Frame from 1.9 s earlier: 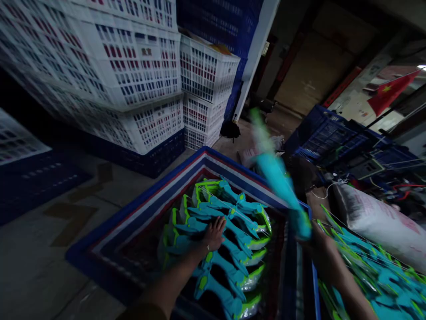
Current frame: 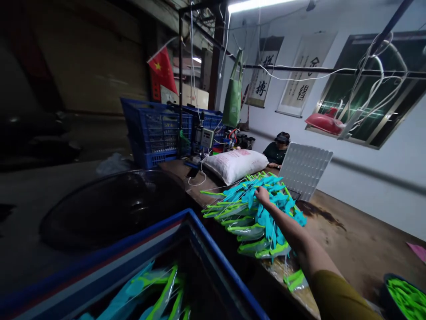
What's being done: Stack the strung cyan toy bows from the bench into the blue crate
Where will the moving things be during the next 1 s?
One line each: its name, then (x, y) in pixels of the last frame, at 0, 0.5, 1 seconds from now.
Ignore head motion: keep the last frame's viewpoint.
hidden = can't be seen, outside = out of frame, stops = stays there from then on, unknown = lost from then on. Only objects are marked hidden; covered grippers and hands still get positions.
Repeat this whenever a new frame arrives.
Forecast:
cyan and green toy bow: (264, 203) (256, 192) (245, 178)

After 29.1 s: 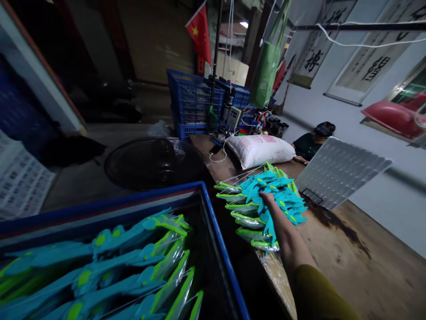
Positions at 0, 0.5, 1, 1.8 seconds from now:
cyan and green toy bow: (265, 196) (206, 241) outside (72, 289)

